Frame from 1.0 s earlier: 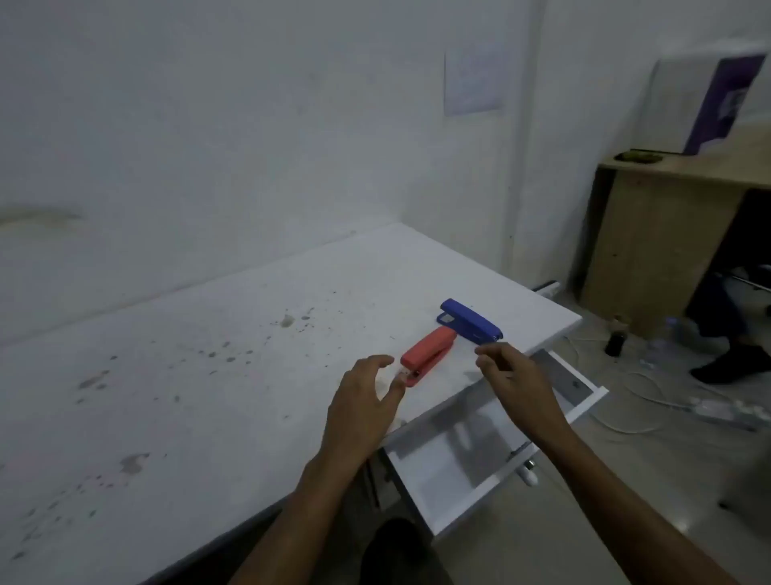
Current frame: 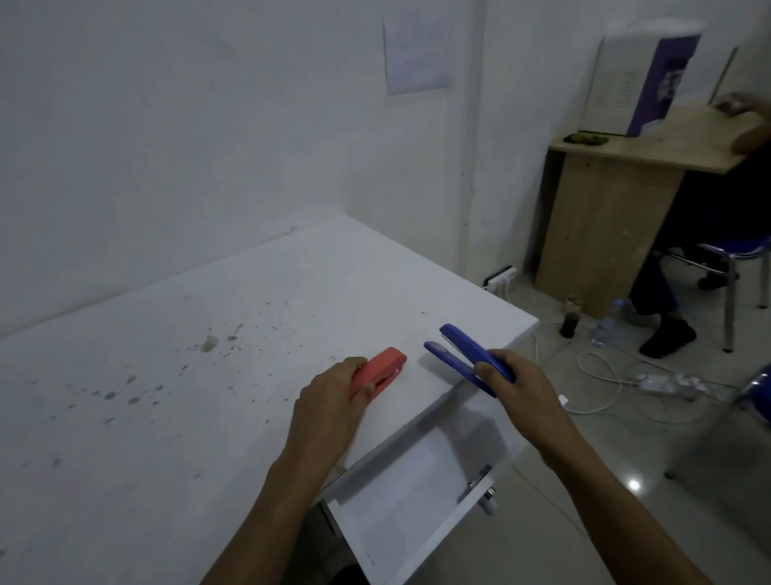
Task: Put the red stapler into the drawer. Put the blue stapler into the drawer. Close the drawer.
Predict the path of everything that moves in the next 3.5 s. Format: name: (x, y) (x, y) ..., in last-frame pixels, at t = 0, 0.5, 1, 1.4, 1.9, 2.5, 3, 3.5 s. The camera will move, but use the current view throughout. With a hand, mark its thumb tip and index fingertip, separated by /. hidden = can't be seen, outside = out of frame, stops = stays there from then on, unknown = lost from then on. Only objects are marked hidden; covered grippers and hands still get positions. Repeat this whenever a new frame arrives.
red stapler: (377, 372) (401, 438) (430, 487) (437, 487) (435, 500) stops
blue stapler: (470, 358) (511, 428) (521, 452) (527, 452) (491, 415) (466, 421) (477, 427) (477, 427)
white desk drawer: (434, 482) (434, 482) (434, 482) (434, 482) (434, 482) (434, 482) (452, 471) (447, 463)
left hand: (376, 379)/(361, 353) (402, 454)/(389, 408) (429, 495)/(429, 462) (444, 501)/(431, 454) (405, 422)/(387, 380) (398, 421)/(382, 380) stops
right hand: (479, 363)/(476, 357) (521, 427)/(511, 427) (536, 456)/(520, 448) (536, 452)/(526, 443) (490, 414)/(491, 401) (469, 423)/(476, 415) (490, 508)/(490, 501) (480, 480)/(475, 490)

